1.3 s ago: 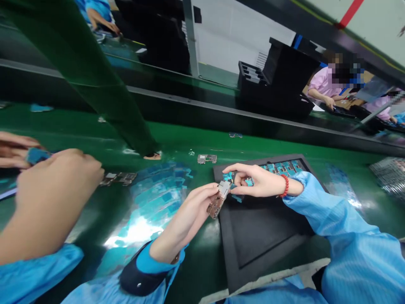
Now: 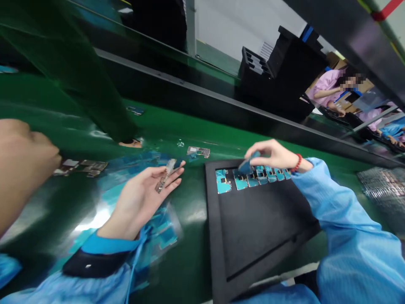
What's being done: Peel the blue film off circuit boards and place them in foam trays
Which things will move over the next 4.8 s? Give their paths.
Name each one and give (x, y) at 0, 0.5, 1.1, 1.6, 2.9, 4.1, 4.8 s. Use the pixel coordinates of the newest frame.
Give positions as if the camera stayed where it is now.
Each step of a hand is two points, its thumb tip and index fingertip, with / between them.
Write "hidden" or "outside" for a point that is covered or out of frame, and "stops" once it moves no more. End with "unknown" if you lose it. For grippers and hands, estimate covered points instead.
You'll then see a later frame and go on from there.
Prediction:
circuit board with metal shields: (166, 176) (167, 178) (175, 187) (199, 236) (216, 198) (220, 215) (225, 207)
blue film piece: hidden hidden hidden (233, 198) (242, 192) (237, 198) (230, 203)
blue-filmed circuit board: (248, 164) (234, 210) (227, 209) stops
left hand: (168, 170)/(172, 168) (169, 172)/(171, 172) (179, 177)/(185, 177) (214, 220)/(202, 236) (220, 203)/(216, 194) (226, 215)/(225, 203) (226, 204)/(224, 199)
right hand: (248, 166)/(245, 160) (235, 232)/(229, 206) (228, 228)/(222, 216) (244, 196)/(246, 192) (253, 190)/(256, 190) (250, 192)/(252, 193) (243, 196)/(245, 198)

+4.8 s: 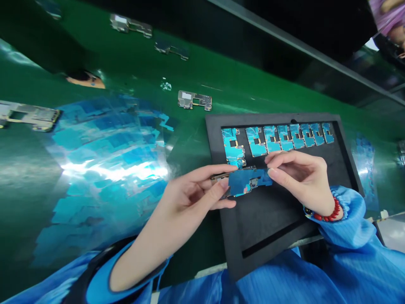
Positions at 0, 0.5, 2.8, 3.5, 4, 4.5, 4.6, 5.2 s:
blue film piece: (247, 180) (243, 182) (239, 183) stops
right hand: (268, 172)/(270, 173) (262, 174)/(264, 175) (259, 177)/(261, 177) stops

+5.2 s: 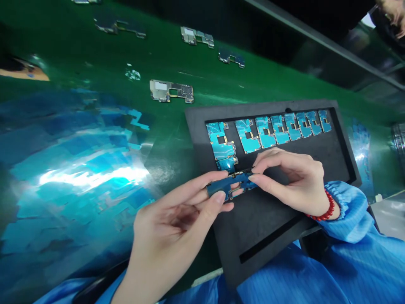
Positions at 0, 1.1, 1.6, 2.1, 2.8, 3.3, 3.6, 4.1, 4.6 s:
circuit board with metal shields: (232, 184) (269, 176) (255, 170) stops
blue-filmed circuit board: (232, 59) (232, 59) (232, 59) (259, 121) (281, 171) (274, 166) stops
circuit board with metal shields: (197, 37) (197, 37) (197, 37) (197, 37) (197, 37) (197, 37) (249, 54) hidden (113, 147)
blue-filmed circuit board: (120, 27) (120, 27) (120, 27) (120, 27) (120, 27) (120, 27) (120, 27) (120, 27) (216, 53)
left hand: (230, 191)/(222, 175) (201, 173)/(206, 163) (202, 170)/(210, 167) (195, 171)/(210, 168) (201, 167)/(206, 167) (198, 166)/(207, 166) (193, 167)/(208, 166) (178, 154)/(177, 129) (124, 136)/(165, 144)
right hand: (252, 179)/(256, 180) (275, 162)/(268, 159) (261, 192)/(255, 166) unknown

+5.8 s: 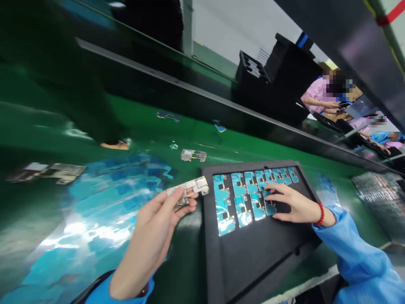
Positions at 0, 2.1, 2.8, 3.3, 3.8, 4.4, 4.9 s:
circuit board with metal shields: (188, 190) hidden (179, 187) (184, 185) (181, 184) (175, 184) (176, 178)
blue-filmed circuit board: (220, 127) (281, 199) stops
blue-filmed circuit board: (168, 117) (168, 117) (200, 122) (292, 180) (288, 199) hidden hidden
blue-filmed circuit board: hidden hidden (163, 78) (163, 78) (163, 78) (163, 78) (202, 101)
right hand: (275, 216)/(265, 202) (285, 204)/(279, 199) (201, 127)/(205, 124) (291, 181)/(283, 174) (287, 210)/(280, 192) (208, 127)/(201, 114) (207, 122)/(207, 105)

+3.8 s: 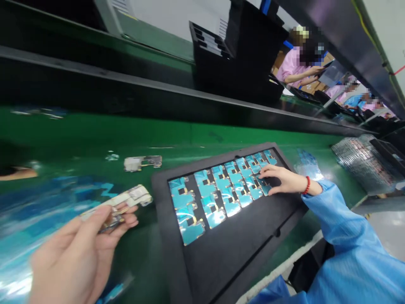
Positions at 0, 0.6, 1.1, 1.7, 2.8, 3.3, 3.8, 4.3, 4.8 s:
circuit board with metal shields: (106, 209) (101, 212) (102, 210) (110, 207) (80, 214) outside outside outside outside
blue-filmed circuit board: outside outside (94, 86) (274, 176) hidden (272, 176) stops
blue-filmed circuit board: (38, 111) (38, 111) (38, 111) (38, 111) (99, 112) (282, 173) (281, 180) hidden hidden
right hand: (266, 194)/(257, 178) (157, 123)/(143, 109) (155, 117)/(149, 96) (274, 187)/(268, 176) (126, 115)/(125, 110) (280, 164)/(279, 163) (282, 181)/(275, 166) (77, 262)/(49, 241) (62, 252)/(64, 246)

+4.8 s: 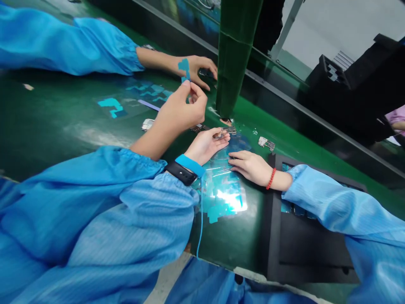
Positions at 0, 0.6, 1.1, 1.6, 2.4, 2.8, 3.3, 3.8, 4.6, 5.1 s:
circuit board with metal shields: (224, 133) (224, 134) (223, 133) (222, 132) (266, 149) (295, 195) (295, 201) stops
blue film piece: hidden hidden hidden hidden (330, 191) (302, 205) (295, 202) stops
left hand: (220, 130)/(224, 132) (219, 130)/(223, 132) (219, 130)/(222, 132) (216, 130)/(220, 132) (266, 149)/(266, 153) (300, 203)/(291, 185) (290, 209)/(293, 192) stops
right hand: (230, 168)/(229, 165) (208, 227)/(211, 199) (206, 222)/(208, 214) (216, 214)/(217, 211) (356, 208)/(351, 199) (319, 205)/(315, 204) (308, 203)/(312, 204) stops

